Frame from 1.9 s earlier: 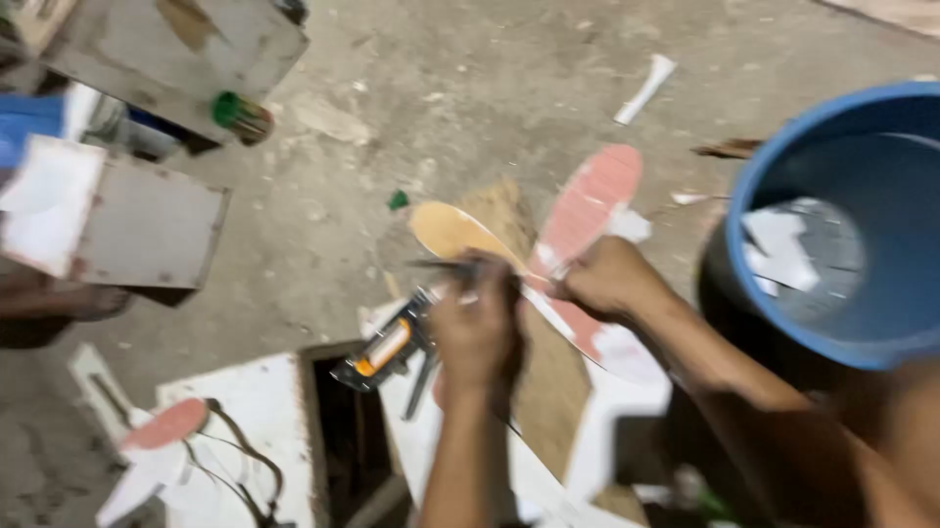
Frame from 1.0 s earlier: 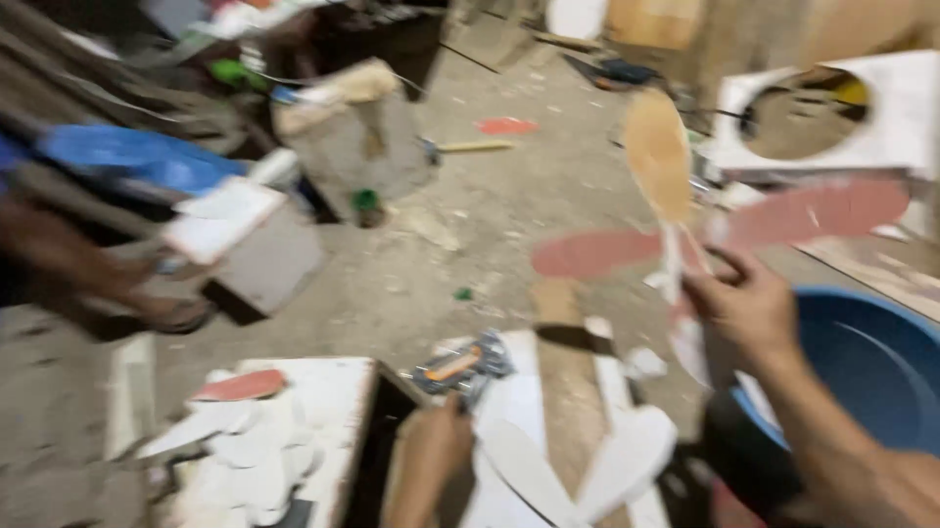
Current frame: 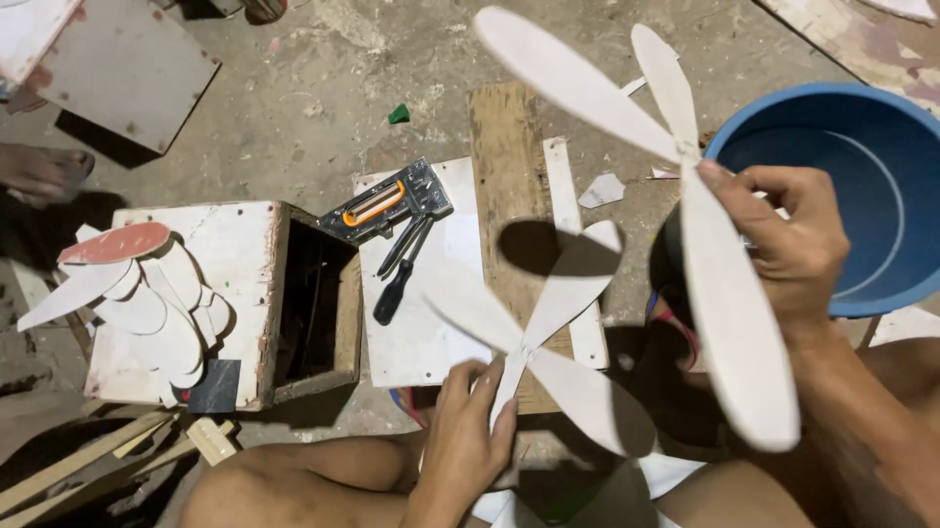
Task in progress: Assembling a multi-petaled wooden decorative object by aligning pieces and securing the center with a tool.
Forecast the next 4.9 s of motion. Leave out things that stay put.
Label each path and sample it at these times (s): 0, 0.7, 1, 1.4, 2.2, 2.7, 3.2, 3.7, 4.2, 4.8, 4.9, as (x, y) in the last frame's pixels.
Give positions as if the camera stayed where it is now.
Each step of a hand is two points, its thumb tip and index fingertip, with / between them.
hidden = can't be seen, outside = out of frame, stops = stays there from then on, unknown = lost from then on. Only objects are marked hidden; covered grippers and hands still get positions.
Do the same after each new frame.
four-petal wooden piece with reddish back: (687, 155) (537, 298) (536, 301) (539, 299) (471, 271) (422, 255) (534, 305) (527, 306) (513, 293) (533, 305) (531, 306)
white four-petal wooden piece: (523, 349) (534, 309) (534, 309) (541, 315) (571, 296) (576, 289) (536, 316) stops
left hand: (511, 403)/(503, 357) (404, 371)/(393, 348) (489, 330)/(492, 302) (515, 323)/(520, 288) (459, 299)/(453, 268) (410, 287)/(398, 253) (513, 326)/(517, 294) (506, 327)/(513, 301) (497, 320)/(496, 287) (514, 324)/(518, 302) (511, 327)/(518, 301)
right hand: (708, 197)/(715, 166) (568, 333)/(541, 310) (603, 339)/(573, 299) (622, 371)/(683, 330) (661, 352)/(657, 340) (668, 350)/(667, 336) (630, 368)/(621, 355) (621, 367)/(608, 356) stops

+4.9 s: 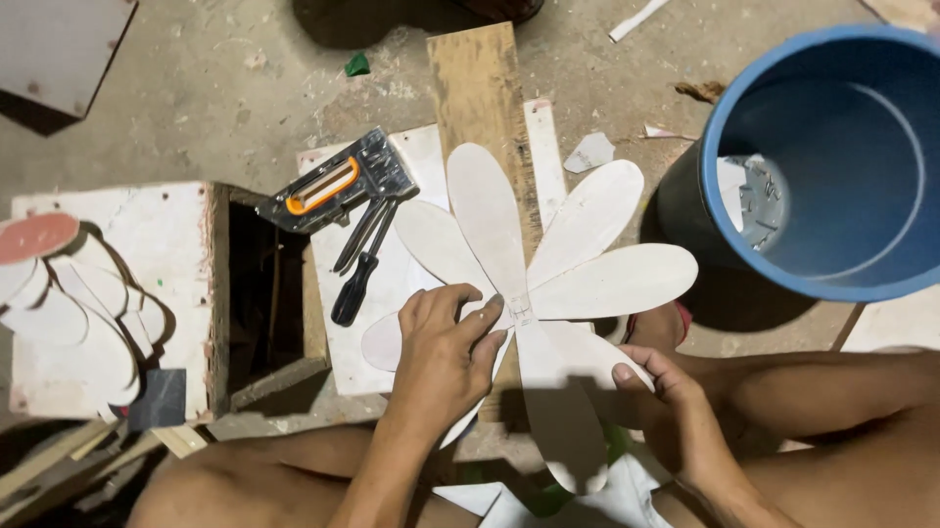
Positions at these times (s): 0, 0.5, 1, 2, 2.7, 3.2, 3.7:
left hand: (496, 334)/(504, 304) (492, 336)/(502, 313) (492, 333)/(500, 317) (496, 336)/(504, 318) (493, 337)/(502, 316) (520, 336)/(519, 308) (523, 335)/(519, 310)
right hand: (619, 370)/(606, 360) (625, 361)/(617, 350) (627, 360)/(626, 349) (614, 400)/(614, 385) (566, 418)/(564, 424) (566, 418)/(567, 425) (601, 401)/(589, 378)

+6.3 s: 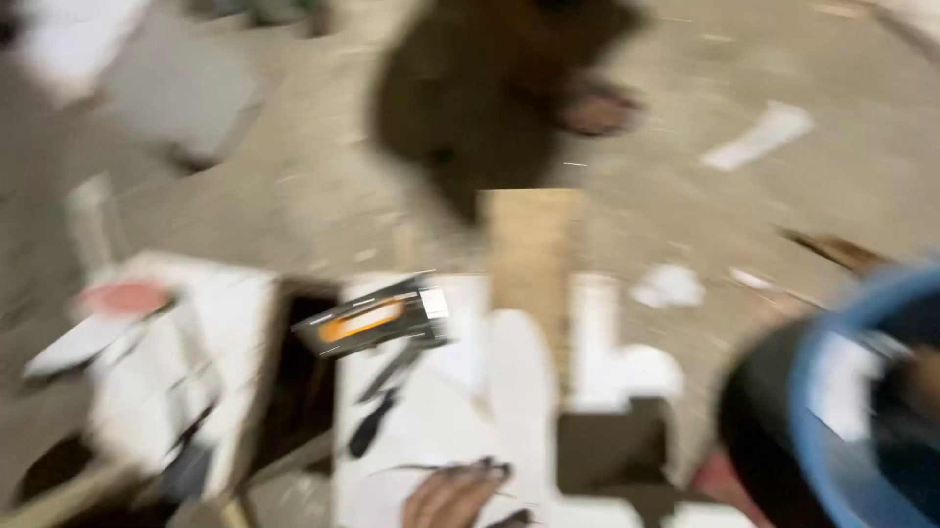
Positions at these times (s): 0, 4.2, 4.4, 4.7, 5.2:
four-petal wooden piece with reddish back: (526, 477) outside outside outside (493, 522)
black-handled screwdriver: (376, 417) hidden outside outside outside
right hand: (630, 318)/(634, 309) outside outside outside outside/(610, 511)

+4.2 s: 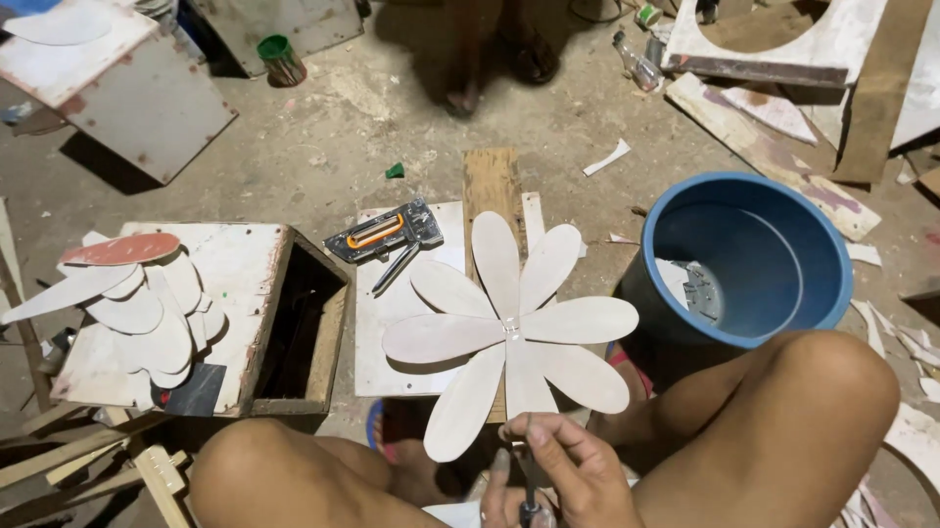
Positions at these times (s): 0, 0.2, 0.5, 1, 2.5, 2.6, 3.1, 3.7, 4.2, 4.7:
four-petal wooden piece with reddish back: (511, 327) (511, 327) (511, 327) (520, 329) (517, 328) (516, 328) (514, 312) (516, 305) (532, 308) (528, 313)
black-handled screwdriver: hidden (513, 474) (491, 441) (376, 316) (415, 323) (413, 325) (409, 322) (434, 323) (498, 333) (499, 323)
right hand: (533, 433)/(514, 428) (514, 429)/(496, 432) (507, 416)/(490, 414) (584, 319)/(596, 296) (604, 317)/(617, 297) (606, 316)/(620, 296) (623, 307)/(658, 277) (569, 464)/(585, 452) (552, 459)/(559, 462) (541, 463)/(550, 475)

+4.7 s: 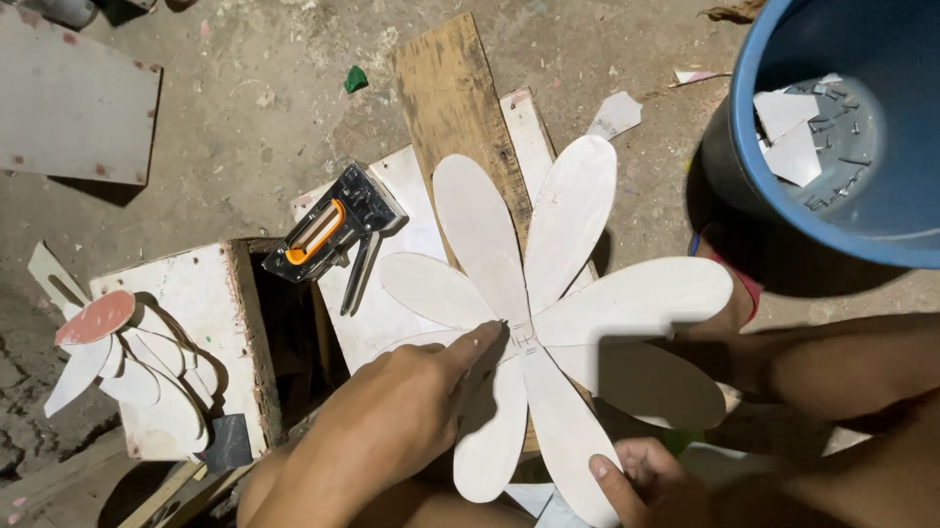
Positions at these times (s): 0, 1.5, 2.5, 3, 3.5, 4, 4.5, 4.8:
left hand: (475, 402)/(497, 329) (449, 402)/(513, 338) (440, 393)/(509, 334) (434, 394)/(509, 336) (443, 390)/(502, 345) (450, 384)/(499, 350) (499, 368)/(488, 375) (484, 391)/(498, 372)
right hand: (598, 461)/(612, 473) (598, 466)/(607, 480) (597, 469)/(609, 481) (595, 471)/(608, 484) (594, 468)/(607, 484) (595, 472)/(609, 488) (681, 457)/(666, 501) (539, 331)/(534, 307)

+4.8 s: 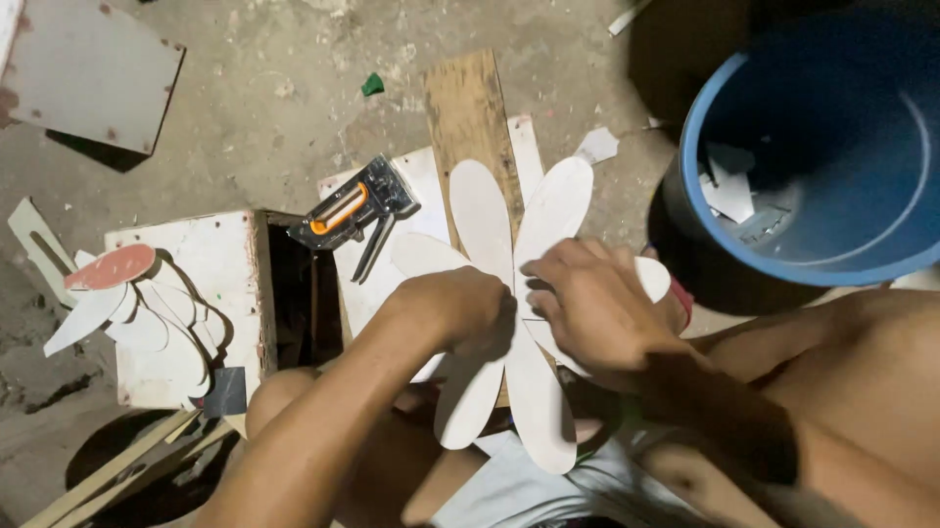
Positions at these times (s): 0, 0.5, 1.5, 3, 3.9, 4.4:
black-handled screwdriver: hidden (455, 299) (380, 298) (407, 445) (403, 271) (401, 276)
left hand: (486, 338)/(496, 329) (449, 329)/(486, 283) (369, 349)/(402, 246) (421, 455)/(400, 434) (435, 274)/(394, 226) (416, 279)/(394, 247)
right hand: (532, 298)/(529, 282) (493, 288)/(472, 266) (494, 259)/(483, 259) (479, 402)/(480, 404) (513, 299)/(508, 281) (486, 294)/(466, 266)

